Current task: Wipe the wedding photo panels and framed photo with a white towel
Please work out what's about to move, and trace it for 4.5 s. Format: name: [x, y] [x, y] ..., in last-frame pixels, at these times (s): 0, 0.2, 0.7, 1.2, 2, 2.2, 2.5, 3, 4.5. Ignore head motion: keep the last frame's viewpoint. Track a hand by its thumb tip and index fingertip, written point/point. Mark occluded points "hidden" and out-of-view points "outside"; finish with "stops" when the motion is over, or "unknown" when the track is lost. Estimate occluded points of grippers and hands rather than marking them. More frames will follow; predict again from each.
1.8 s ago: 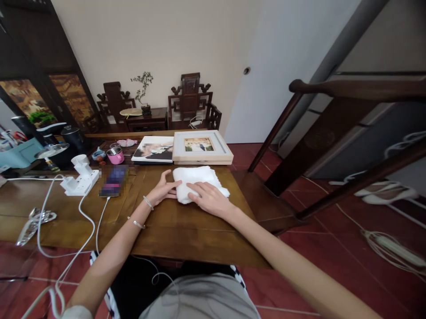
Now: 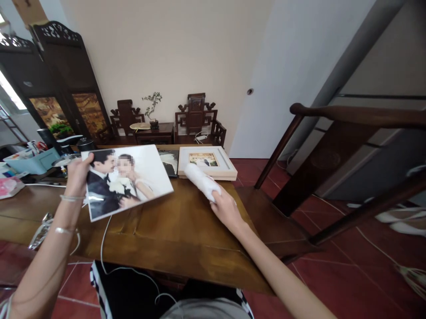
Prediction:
white towel: [202, 182] [222, 173] [212, 190] [204, 190] [201, 196] [190, 208] [208, 192] [196, 197] [206, 190]
white wedding photo panel with couple close-up: [126, 181] [156, 204] [189, 219] [184, 213] [183, 213] [182, 210] [184, 211] [186, 211] [185, 205]
left hand: [97, 160]/[100, 161] [127, 174]/[130, 176] [167, 184]/[168, 188] [170, 191]/[164, 190] [169, 197]/[168, 187] [166, 196]/[168, 188] [169, 201]/[169, 188] stops
right hand: [216, 199]/[208, 199] [229, 196]/[223, 200] [221, 206]/[210, 209] [201, 207]/[194, 204] [192, 211]/[187, 207] [183, 229]/[177, 224] [200, 204]/[191, 198] [195, 214]/[187, 211] [198, 201]/[194, 198]

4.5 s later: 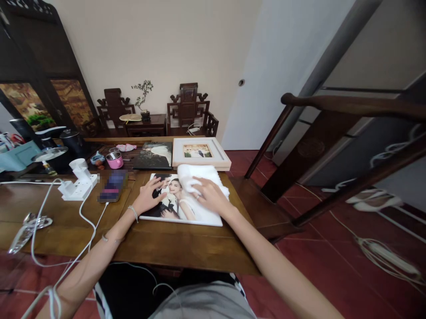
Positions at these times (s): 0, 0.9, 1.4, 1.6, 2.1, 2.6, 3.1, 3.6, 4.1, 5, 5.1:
white towel: [202, 182] [202, 184] [185, 188] [202, 183] [189, 187] [201, 183] [188, 189] [201, 183] [190, 185] [206, 182] [209, 180]
left hand: [167, 193]/[166, 183] [160, 189]/[161, 181] [157, 187]/[161, 181] stops
right hand: [193, 193]/[189, 190] [189, 193]/[184, 190] [181, 209]/[175, 207] [190, 192]/[185, 190] [183, 208]/[177, 205] [190, 191]/[185, 189] [184, 210]/[178, 210] [190, 195]/[185, 193] [185, 201]/[182, 200] [197, 195]/[194, 194] [200, 193]/[197, 192]

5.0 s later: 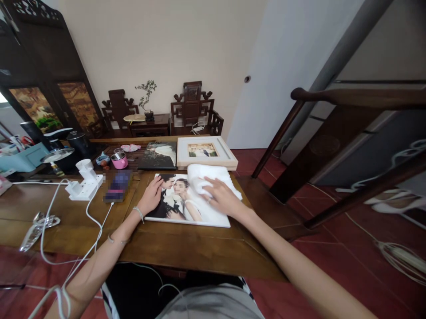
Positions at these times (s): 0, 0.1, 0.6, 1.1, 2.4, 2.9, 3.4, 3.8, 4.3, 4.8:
white towel: [212, 182] [215, 180] [206, 204] [192, 195] [193, 179] [189, 203] [173, 174] [209, 181] [210, 193] [217, 214]
left hand: [161, 187]/[165, 180] [161, 187]/[165, 181] [161, 187]/[165, 181] [161, 187]/[165, 180] [161, 186]/[166, 180] [157, 179]/[160, 174] [165, 189]/[171, 186] [169, 192]/[168, 183] [165, 189]/[167, 182] [164, 189]/[167, 181]
right hand: [203, 195]/[199, 194] [206, 193]/[203, 192] [204, 227]/[197, 227] [183, 218]/[177, 216] [181, 194]/[177, 191] [190, 227]/[183, 227] [163, 175]/[162, 180] [201, 189]/[200, 194] [205, 206]/[204, 210] [215, 239]/[214, 247]

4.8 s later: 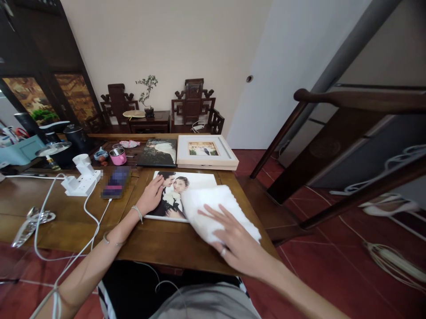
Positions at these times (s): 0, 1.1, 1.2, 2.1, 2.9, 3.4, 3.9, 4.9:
white towel: [216, 213] [206, 198] [207, 185] [204, 184] [196, 177] [198, 192] [194, 196] [206, 223]
right hand: [214, 239]/[212, 246] [198, 220]/[193, 219] [196, 203]/[192, 200] [207, 201]/[191, 200] [192, 194]/[182, 188] [198, 213]/[183, 205] [197, 216]/[180, 214] [222, 251]/[200, 253]

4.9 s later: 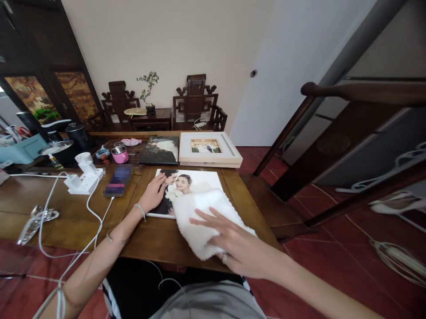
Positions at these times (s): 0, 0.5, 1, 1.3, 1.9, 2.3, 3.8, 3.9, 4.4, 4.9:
white towel: [210, 222] [215, 180] [203, 205] [198, 173] [192, 195] [189, 175] [201, 181] [187, 181] [187, 176] [189, 169]
left hand: [166, 184]/[169, 177] [165, 184]/[169, 177] [165, 184]/[168, 177] [164, 184]/[168, 177] [164, 184]/[167, 177] [163, 184]/[167, 176] [164, 178]/[167, 171] [159, 173]/[164, 168] [170, 182]/[171, 176] [171, 185]/[172, 178]
right hand: [226, 249]/[203, 251] [216, 196]/[205, 195] [213, 228]/[196, 227] [195, 186]/[183, 184] [196, 218]/[181, 213] [186, 192]/[175, 187] [194, 197]/[183, 193] [185, 201]/[174, 198] [188, 184]/[182, 186] [188, 172]/[183, 172]

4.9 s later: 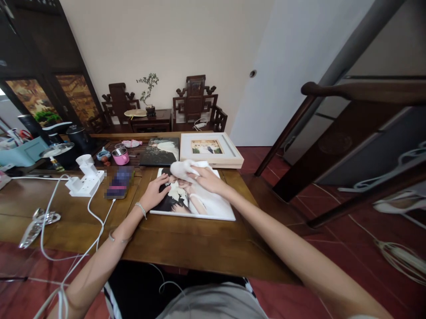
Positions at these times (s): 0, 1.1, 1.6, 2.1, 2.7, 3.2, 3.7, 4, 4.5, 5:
white towel: [190, 170] [210, 180] [208, 193] [213, 202] [204, 177] [194, 191] [192, 182] [196, 211] [187, 172] [192, 206]
right hand: [189, 173]/[184, 173] [211, 194]/[203, 194] [215, 210]/[205, 212] [212, 227]/[204, 228] [196, 190]/[191, 189] [193, 210]/[186, 209] [186, 199]/[180, 197] [195, 239]/[183, 234] [176, 184]/[174, 181] [193, 231]/[181, 225]

